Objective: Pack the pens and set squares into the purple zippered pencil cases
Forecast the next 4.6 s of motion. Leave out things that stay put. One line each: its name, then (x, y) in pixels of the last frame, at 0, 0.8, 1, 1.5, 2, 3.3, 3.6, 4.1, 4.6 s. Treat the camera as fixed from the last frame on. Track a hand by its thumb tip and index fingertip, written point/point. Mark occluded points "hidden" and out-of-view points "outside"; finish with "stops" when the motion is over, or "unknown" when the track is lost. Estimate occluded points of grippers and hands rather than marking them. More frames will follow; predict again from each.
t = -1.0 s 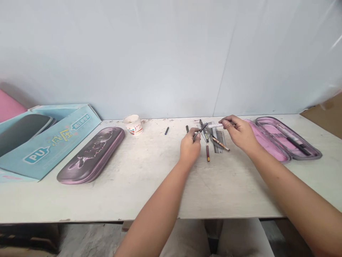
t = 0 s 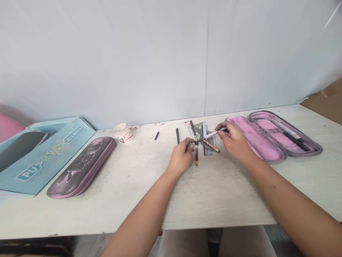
white and pink pen: (208, 136) (204, 143) (201, 140) (201, 139) (199, 140) (195, 133) (196, 132) (185, 129) (209, 146)
left hand: (191, 147)/(196, 144) (193, 147)/(197, 143) (193, 146)/(196, 142) (190, 145)/(193, 138) (191, 145)/(194, 138) (187, 136)/(186, 133) (191, 134)/(186, 127) (195, 136)/(197, 143) (210, 153)/(204, 160)
right hand: (220, 133)/(216, 130) (212, 135)/(217, 147) (211, 138)/(209, 138) (211, 140)/(209, 140) (211, 135)/(211, 142) (207, 129)/(209, 136) (212, 127)/(213, 139) (205, 139)/(209, 142) (226, 124)/(234, 121)

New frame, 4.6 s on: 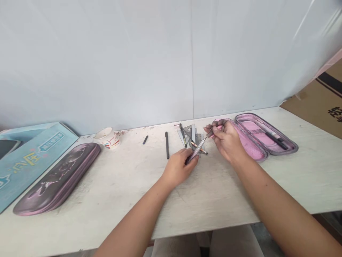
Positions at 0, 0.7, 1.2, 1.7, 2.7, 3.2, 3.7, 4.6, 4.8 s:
white and pink pen: (196, 150) (228, 116) (249, 128) (264, 136) stops
small black pen cap: (145, 140) (145, 140) (145, 140) (145, 140) (172, 127) hidden hidden hidden hidden
short patterned pencil: (202, 151) (202, 151) (202, 151) (202, 151) (202, 151) (202, 151) (202, 151) (193, 151) (193, 143)
left hand: (197, 157)/(192, 164) (226, 131)/(227, 136) (264, 139)/(257, 133) (201, 140)/(201, 138) (175, 131)/(178, 136) (266, 142)/(263, 139) (234, 141)/(236, 140) (184, 151)/(186, 152) (184, 139)/(186, 143)
right hand: (211, 128)/(219, 125) (221, 124)/(214, 128) (264, 125)/(266, 130) (228, 130)/(231, 128) (175, 127)/(175, 129) (270, 130)/(272, 131) (252, 132)/(254, 129) (193, 154)/(192, 150) (197, 146)/(196, 143)

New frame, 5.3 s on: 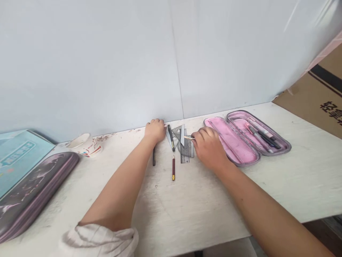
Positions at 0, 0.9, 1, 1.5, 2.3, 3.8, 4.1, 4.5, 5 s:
short patterned pencil: (191, 138) (178, 163) (179, 162) (175, 169) (160, 173) (169, 165) (168, 169) (173, 160) (172, 159)
small white pencil sharpener: (166, 137) (170, 160) (166, 158) (170, 163) (161, 161) (165, 159) (167, 159) (158, 157) (158, 158)
left hand: (166, 128)/(163, 125) (171, 164)/(174, 157) (168, 164)/(171, 158) (172, 166)/(174, 163) (163, 167)/(165, 163) (168, 162)/(169, 158) (168, 161)/(168, 157) (163, 157)/(162, 154) (162, 158)/(162, 155)
right hand: (196, 141)/(192, 139) (185, 160)/(182, 158) (184, 160)/(182, 159) (183, 166)/(184, 166) (171, 163)/(180, 173) (177, 164)/(180, 165) (176, 161)/(183, 172) (181, 158)/(179, 154) (181, 160)/(175, 143)

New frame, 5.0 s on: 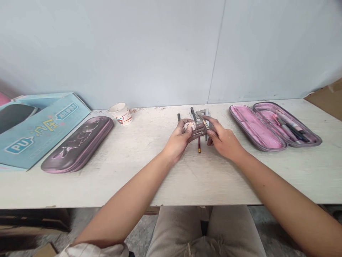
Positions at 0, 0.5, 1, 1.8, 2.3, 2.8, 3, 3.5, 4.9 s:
short patterned pencil: (207, 126) (244, 115) (286, 121) hidden hidden hidden hidden hidden hidden
small white pencil sharpener: (190, 126) (220, 120) (270, 120) (91, 120) (97, 113) (103, 107) (110, 107) (212, 89) hidden
left hand: (196, 126)/(194, 124) (227, 120)/(225, 119) (282, 122)/(276, 122) (98, 121)/(96, 122) (109, 114)/(108, 110) (103, 112)/(109, 109) (113, 110)/(119, 107) (212, 92)/(216, 86) (210, 115)/(212, 109)
right hand: (209, 132)/(203, 118) (244, 118)/(243, 116) (286, 122)/(284, 121) (127, 119)/(127, 113) (121, 120)/(124, 121) (127, 119)/(128, 117) (123, 116)/(125, 108) (215, 95)/(214, 90) (235, 117)/(230, 116)

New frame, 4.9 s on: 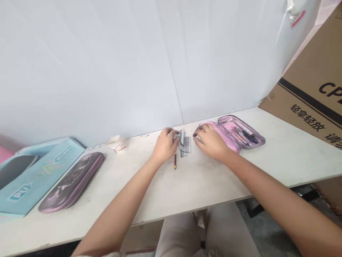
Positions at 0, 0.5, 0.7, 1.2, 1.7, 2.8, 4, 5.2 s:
dark red pencil with yellow end: (175, 161) (175, 158) (185, 146) (252, 137) (250, 139) (249, 143) stops
black pen with clear section: (172, 142) (172, 142) (172, 142) (172, 142) (172, 142) (174, 150) (186, 139) (180, 148)
left hand: (178, 139)/(180, 134) (174, 158)/(174, 162) (190, 148)/(189, 153) (250, 138)/(246, 135) (225, 142)/(224, 139) (159, 158)/(162, 149) (165, 143)/(173, 142) (162, 154)/(167, 146)
right hand: (195, 138)/(194, 136) (177, 162)/(181, 160) (191, 154)/(191, 151) (254, 135)/(255, 135) (248, 140)/(249, 139) (175, 151)/(179, 148) (190, 144)/(193, 142) (194, 145)/(193, 145)

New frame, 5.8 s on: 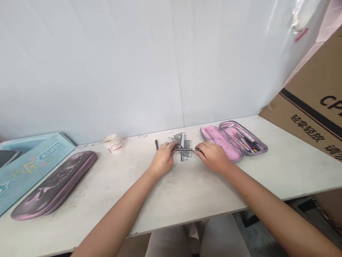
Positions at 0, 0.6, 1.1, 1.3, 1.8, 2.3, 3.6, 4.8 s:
black pen with clear section: (184, 149) (237, 134) hidden hidden hidden hidden hidden hidden
solid black pen: (157, 145) (157, 145) (154, 149) (164, 143) (223, 124) (243, 131) hidden hidden
clear gray set square: (181, 140) (181, 140) (181, 140) (181, 140) (181, 140) (181, 140) (178, 133) (207, 141)
left hand: (174, 150)/(180, 144) (222, 149)/(220, 143) (157, 155)/(154, 157) (162, 148)/(164, 155) (223, 143)/(224, 142) (235, 140)/(233, 136) (184, 147)/(184, 139) (201, 154)/(203, 149)
right hand: (197, 150)/(198, 151) (241, 138)/(244, 138) (183, 145)/(185, 144) (172, 146)/(176, 147) (225, 131)/(227, 133) (245, 131)/(247, 132) (189, 139)/(186, 138) (212, 146)/(210, 146)

